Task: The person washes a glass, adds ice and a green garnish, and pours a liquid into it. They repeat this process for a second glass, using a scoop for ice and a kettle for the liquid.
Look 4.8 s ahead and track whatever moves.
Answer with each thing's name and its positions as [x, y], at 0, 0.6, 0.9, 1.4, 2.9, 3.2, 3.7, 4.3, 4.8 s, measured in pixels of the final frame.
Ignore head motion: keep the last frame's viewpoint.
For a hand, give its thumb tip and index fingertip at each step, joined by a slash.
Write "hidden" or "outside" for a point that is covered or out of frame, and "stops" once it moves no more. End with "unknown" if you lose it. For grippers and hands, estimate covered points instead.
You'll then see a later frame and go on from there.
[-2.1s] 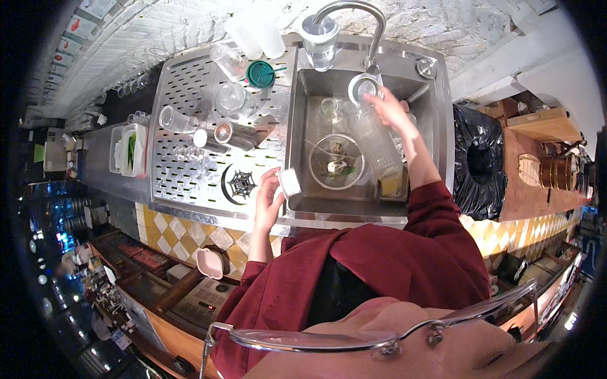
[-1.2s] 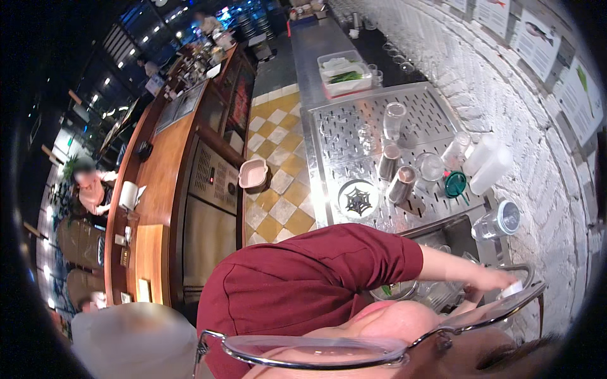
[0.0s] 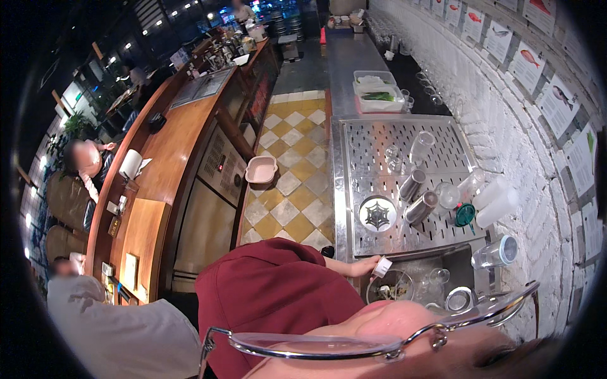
ribbed glass pitcher: [441, 315] [439, 321] [438, 335] outside [412, 376] [412, 374] stops
white pitcher lid: [381, 268] [384, 268] [444, 284] [461, 325] [444, 318] [451, 319] [453, 321] stops
left hand: [380, 266]/[383, 267] [377, 271]/[379, 265] [441, 284]/[446, 275] [464, 318]/[464, 328] [453, 310]/[451, 319] [457, 316]/[458, 319] [458, 317]/[461, 316] [461, 319]/[465, 317] [460, 322]/[464, 321]
right hand: [470, 311]/[468, 306] [463, 327]/[465, 324] [470, 329]/[472, 330] [480, 338]/[483, 348] outside outside/[440, 378] outside/[435, 377] stops

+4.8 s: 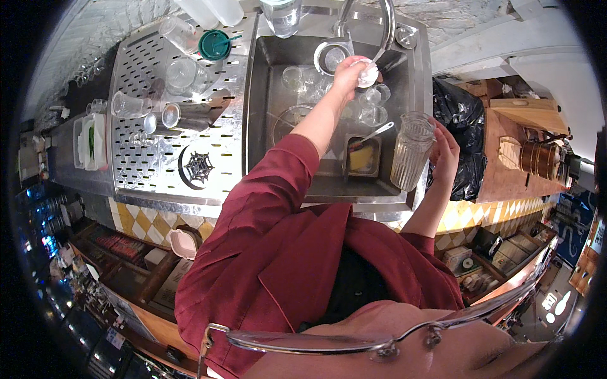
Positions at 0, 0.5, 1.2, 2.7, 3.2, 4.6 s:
ribbed glass pitcher: [412, 153] [412, 151] [414, 150] [367, 136] [418, 117] [98, 183]
white pitcher lid: [365, 73] [368, 73] [365, 70] [331, 29] [320, 53] [95, 238]
left hand: [366, 65]/[366, 59] [370, 73]/[371, 63] [370, 73]/[368, 57] [333, 30]/[333, 27] [339, 75]/[337, 64] [97, 224]/[100, 219]
right hand: [438, 130]/[434, 121] [437, 130]/[434, 121] [439, 130]/[436, 121] [403, 93]/[387, 102] [360, 117]/[370, 110] [74, 176]/[78, 159]

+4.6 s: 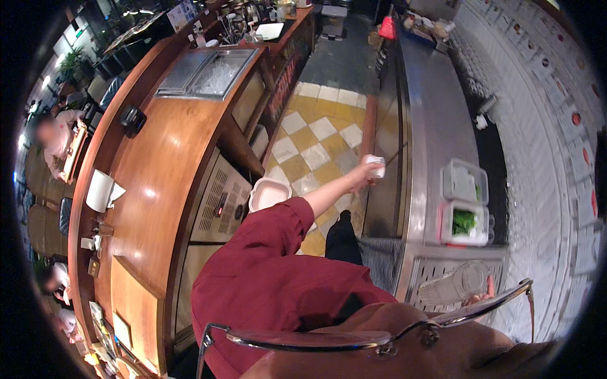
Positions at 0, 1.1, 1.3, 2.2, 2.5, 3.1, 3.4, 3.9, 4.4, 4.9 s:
ribbed glass pitcher: [453, 286] [367, 37] [343, 31] [265, 20] stops
white pitcher lid: [375, 167] [298, 51] [289, 46] [262, 48] [262, 44] [262, 38] stops
small wooden garnish clip: hidden hidden hidden hidden hidden hidden hidden [267, 12] [271, 6] [278, 1]
left hand: [381, 165]/[379, 163] [294, 46]/[299, 50] [285, 45]/[285, 47] [266, 49]/[254, 49] [268, 46]/[254, 46] [278, 16]/[275, 17] [275, 16]/[270, 13] [275, 13]/[271, 12] [272, 10]/[270, 9] [278, 7]/[277, 8]
right hand: [488, 292]/[489, 278] [379, 32]/[375, 33] [336, 12]/[334, 14] [268, 21]/[268, 20] [276, 8]/[275, 7] [271, 13]/[269, 13] [271, 12]/[269, 13] [269, 10]/[268, 11] [272, 4]/[271, 5] [280, 1]/outside

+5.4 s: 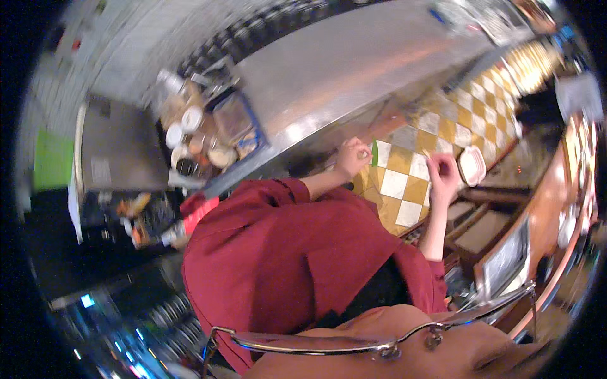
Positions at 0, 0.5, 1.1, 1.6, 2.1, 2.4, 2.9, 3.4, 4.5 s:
long green leaf: [375, 153] [292, 176] [321, 136] [434, 14] [460, 16] [457, 9] hidden hidden hidden
left hand: [371, 159]/[367, 157] [292, 180]/[290, 181] [324, 142]/[321, 142] [428, 16]/[426, 16] [448, 1]/[447, 5] [475, 22]/[472, 16] [521, 170]/[529, 168] [445, 279]/[452, 286] [389, 335]/[399, 346]
right hand: [427, 165]/[432, 163] [227, 131]/[225, 126] [302, 86]/[299, 70] [512, 175]/[518, 175] [477, 193]/[479, 197] [454, 182]/[456, 189] [406, 222]/[406, 231] [351, 295]/[344, 303] [374, 341]/[371, 351]

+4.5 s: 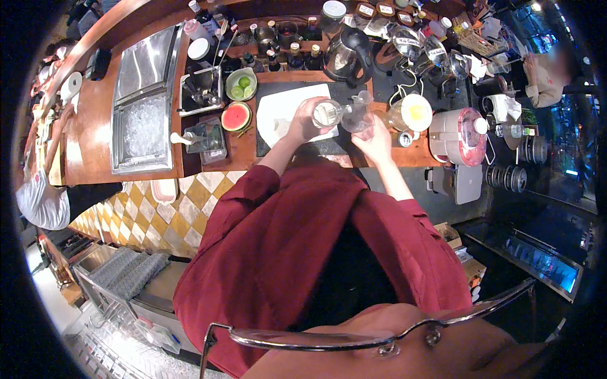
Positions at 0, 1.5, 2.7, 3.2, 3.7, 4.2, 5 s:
ribbed glass pitcher: [322, 115] [326, 121] [253, 190] [204, 236] [146, 250] [119, 227] [103, 186]
tall clear drinking glass: [358, 120] [368, 134] [373, 140] [353, 133] [353, 133] hidden hidden
left hand: [330, 127]/[327, 99] [342, 140]/[351, 114] [269, 194]/[236, 177] [219, 230]/[186, 225] [159, 246]/[136, 243] [131, 230]/[113, 217] [106, 197]/[107, 171]
right hand: [355, 136]/[367, 117] [377, 154]/[385, 137] [359, 137]/[377, 129] [241, 217]/[224, 183] [168, 149]/[168, 139] [218, 80]/[219, 72] [235, 88]/[238, 84]

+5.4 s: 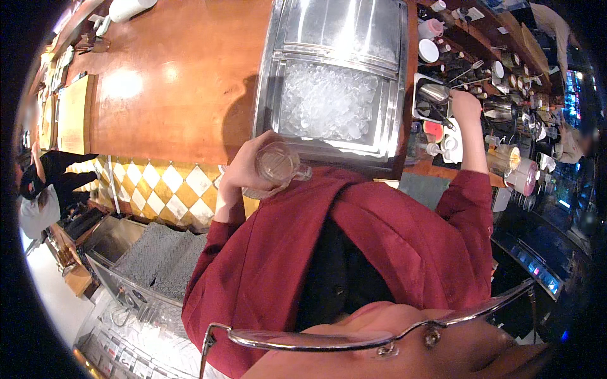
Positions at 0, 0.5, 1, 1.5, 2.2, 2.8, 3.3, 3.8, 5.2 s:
ribbed glass pitcher: [275, 167] [267, 160] [255, 120] [261, 112] [229, 116] [261, 106] [264, 105] [199, 114] [272, 141]
metal ice scoop: [435, 95] [323, 90] [312, 90] [330, 82] [333, 91] [337, 84] [341, 71] [355, 87] [448, 124]
left hand: [281, 183]/[283, 144] [276, 171]/[274, 137] [266, 130]/[246, 101] [302, 109]/[292, 80] [243, 120]/[220, 97] [279, 113]/[263, 86] [286, 108]/[270, 77] [193, 112]/[159, 110] [272, 144]/[194, 126]
right hand: [448, 97]/[447, 96] [339, 92]/[337, 89] [332, 95]/[332, 89] [365, 79]/[362, 76] [347, 94]/[347, 93] [357, 90]/[355, 82] [382, 74]/[379, 67] [373, 96]/[374, 90] [386, 193]/[391, 183]

